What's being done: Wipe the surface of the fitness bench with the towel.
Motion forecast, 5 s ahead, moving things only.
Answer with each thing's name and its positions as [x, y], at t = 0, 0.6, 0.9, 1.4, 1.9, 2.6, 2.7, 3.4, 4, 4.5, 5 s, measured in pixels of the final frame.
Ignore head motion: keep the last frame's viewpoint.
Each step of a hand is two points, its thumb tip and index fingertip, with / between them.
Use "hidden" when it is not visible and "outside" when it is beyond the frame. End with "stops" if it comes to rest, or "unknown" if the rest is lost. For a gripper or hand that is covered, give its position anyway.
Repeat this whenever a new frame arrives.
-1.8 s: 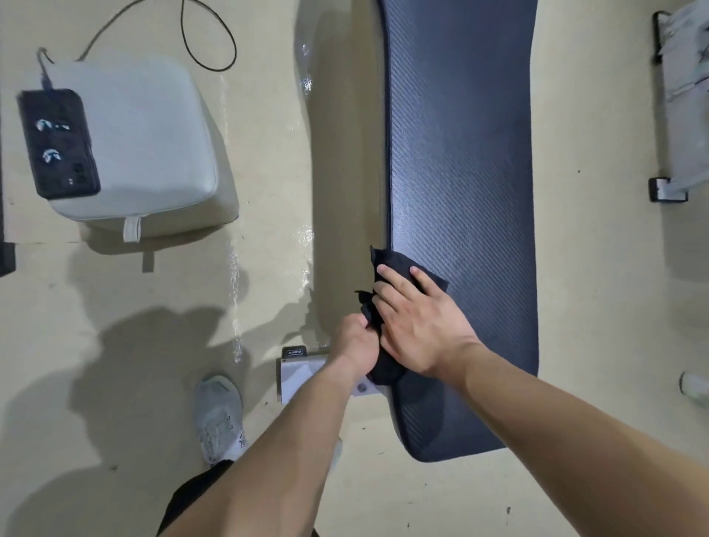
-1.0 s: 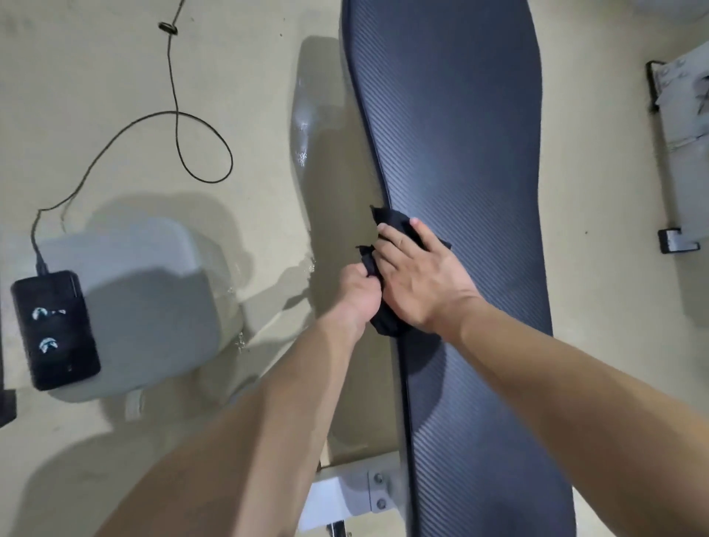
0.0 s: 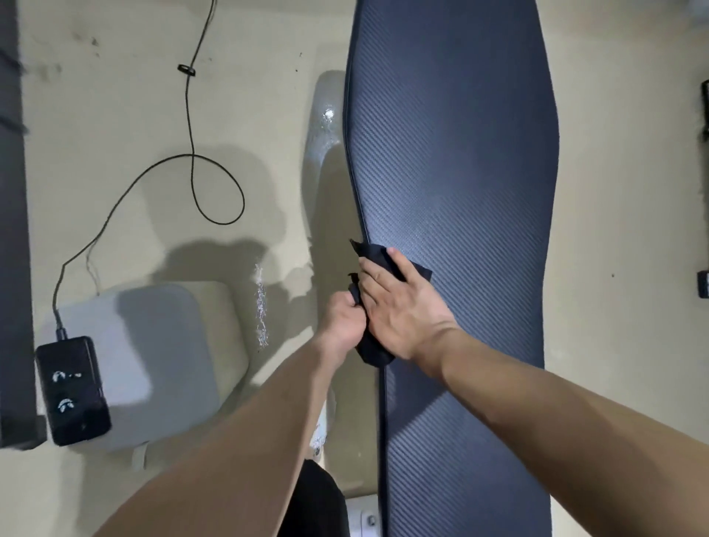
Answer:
black towel: [382, 299] [345, 127] [356, 127] [363, 193] [358, 26] [361, 63] [361, 67] outside outside outside outside
left hand: [364, 305]/[373, 313] [335, 140]/[342, 140] [332, 153]/[345, 160] [347, 216]/[357, 226] [345, 39]/[357, 52] [347, 92]/[349, 114] [344, 99]/[346, 119] outside outside outside outside
right hand: [367, 305]/[357, 272] [334, 116]/[333, 104] [332, 125]/[327, 102] [340, 190]/[331, 166] [343, 8]/[351, 0] [335, 41]/[342, 38] [333, 44]/[340, 38] outside outside outside outside

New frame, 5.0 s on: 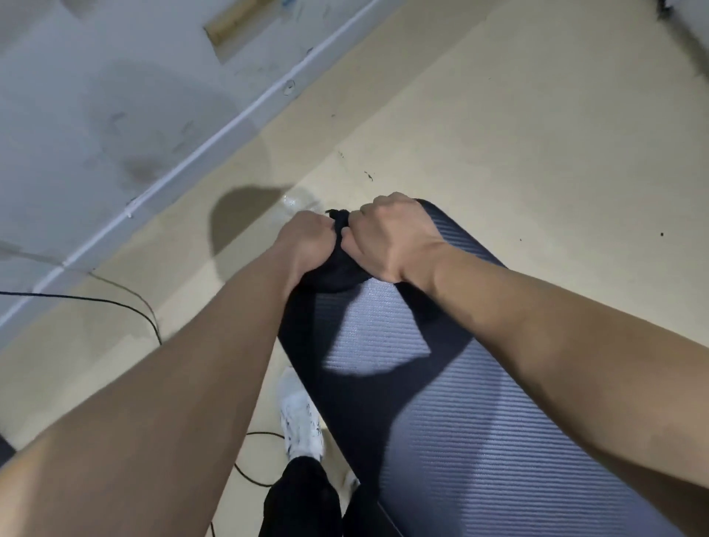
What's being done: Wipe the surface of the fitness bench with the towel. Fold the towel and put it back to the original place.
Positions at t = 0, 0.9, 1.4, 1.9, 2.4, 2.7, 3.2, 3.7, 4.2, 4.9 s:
black towel: [339, 255] [512, 298] [450, 392] [492, 489] outside hidden outside outside outside outside
left hand: [324, 232]/[336, 247] [516, 267]/[514, 266] [424, 408]/[449, 385] [530, 484]/[536, 453] outside unknown
right hand: [346, 225]/[368, 238] [528, 296]/[531, 302] [436, 434]/[478, 408] [486, 498]/[504, 430] outside unknown

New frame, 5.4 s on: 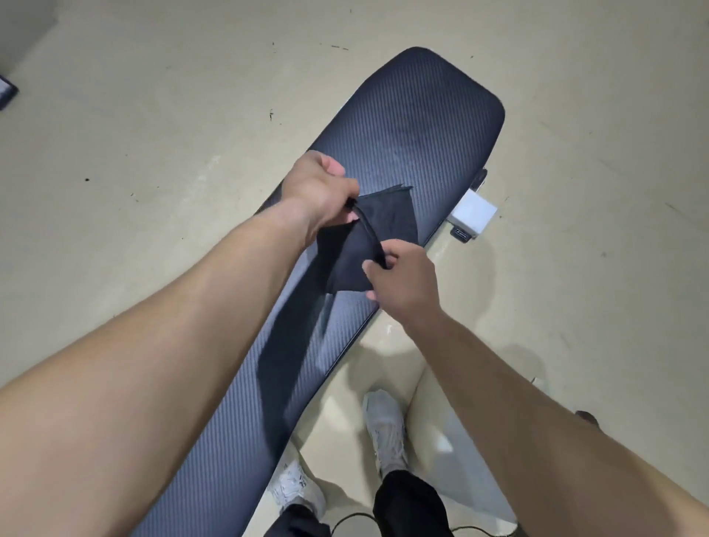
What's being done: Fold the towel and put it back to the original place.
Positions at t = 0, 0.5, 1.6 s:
black towel: [368, 238] [383, 235] [512, 454]
left hand: [351, 190]/[339, 173] [377, 217]/[357, 189] [496, 448]/[505, 434]
right hand: [370, 265]/[370, 270] [399, 256]/[425, 253] [534, 471]/[548, 451]

